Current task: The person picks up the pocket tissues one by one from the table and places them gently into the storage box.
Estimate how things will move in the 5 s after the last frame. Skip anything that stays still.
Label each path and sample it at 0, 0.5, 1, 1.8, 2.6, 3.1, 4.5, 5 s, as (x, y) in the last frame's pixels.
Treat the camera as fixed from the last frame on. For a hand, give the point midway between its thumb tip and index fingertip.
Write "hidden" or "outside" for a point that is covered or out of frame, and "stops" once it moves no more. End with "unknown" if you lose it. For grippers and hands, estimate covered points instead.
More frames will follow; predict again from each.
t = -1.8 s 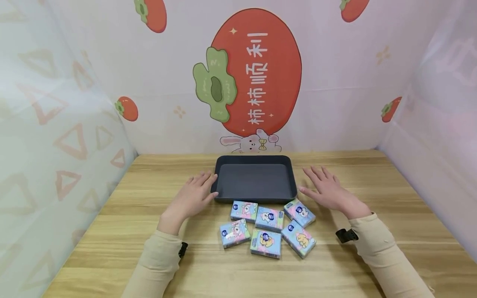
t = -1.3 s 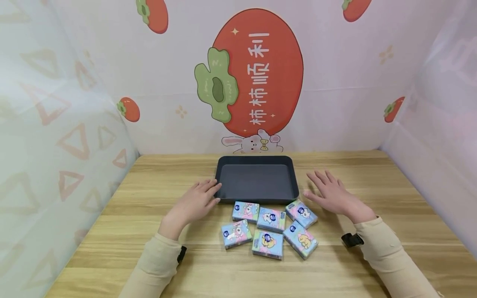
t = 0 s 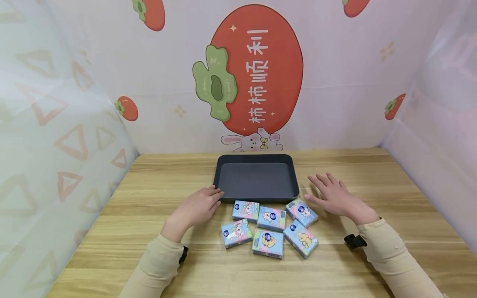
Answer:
blue tissue pack with white bunny: (302, 212) (302, 212) (302, 212) (302, 212) (301, 213) (302, 213) (308, 206) (310, 197)
right hand: (305, 187) (305, 188) (305, 194) (304, 209) (303, 216) (305, 216) (313, 208) (314, 197)

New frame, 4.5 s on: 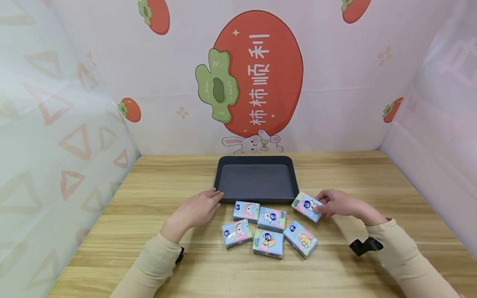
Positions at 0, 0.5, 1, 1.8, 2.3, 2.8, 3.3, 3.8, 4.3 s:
blue tissue pack with white bunny: (308, 207) (310, 197) (300, 188) (286, 176) (278, 173) (270, 170) (264, 166) (259, 164) (254, 163)
right hand: (312, 208) (313, 198) (304, 188) (290, 175) (282, 171) (273, 167) (266, 163) (261, 158) (255, 159)

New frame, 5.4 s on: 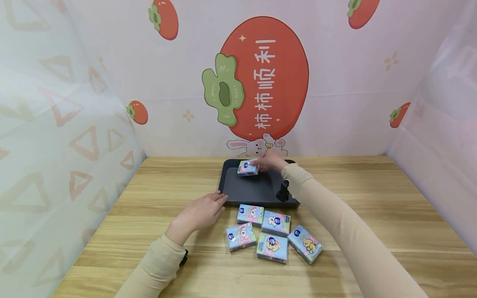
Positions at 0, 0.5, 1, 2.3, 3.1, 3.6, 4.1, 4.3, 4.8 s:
blue tissue pack with white bunny: (248, 168) (245, 170) (242, 170) (236, 171) stops
right hand: (251, 164) (248, 166) (245, 167) (244, 162) (241, 167) (242, 167) (243, 168) (244, 167) (248, 166)

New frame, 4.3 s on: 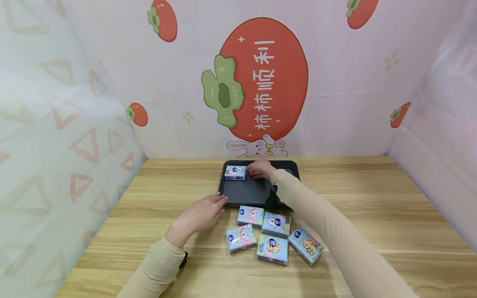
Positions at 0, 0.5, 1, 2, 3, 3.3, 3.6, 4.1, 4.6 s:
right hand: (244, 168) (248, 167) (253, 166) (263, 175) (275, 195) (277, 200) (281, 208) (287, 221) (291, 232)

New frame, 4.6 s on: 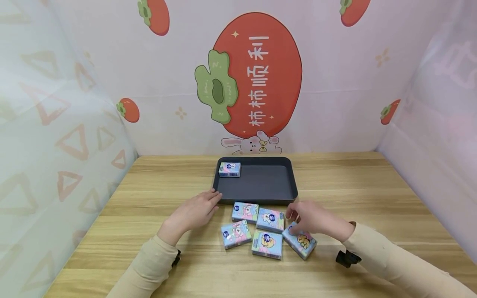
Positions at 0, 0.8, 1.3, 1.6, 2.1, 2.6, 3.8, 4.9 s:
blue tissue pack with yellow puppy: (299, 240) (299, 240) (299, 240) (299, 240) (300, 236) (302, 234) (306, 227) (301, 216)
right hand: (286, 228) (285, 235) (285, 235) (285, 234) (287, 235) (288, 232) (294, 221) (295, 207)

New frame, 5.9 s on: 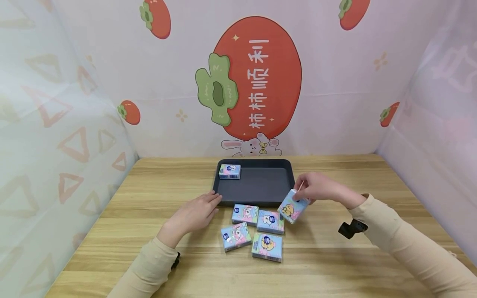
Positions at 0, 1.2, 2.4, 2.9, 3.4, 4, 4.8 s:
blue tissue pack with yellow puppy: (294, 205) (280, 184) (269, 174) (266, 171) (262, 168) (258, 168) (254, 169)
right hand: (293, 197) (282, 176) (271, 168) (267, 166) (263, 163) (259, 164) (256, 168)

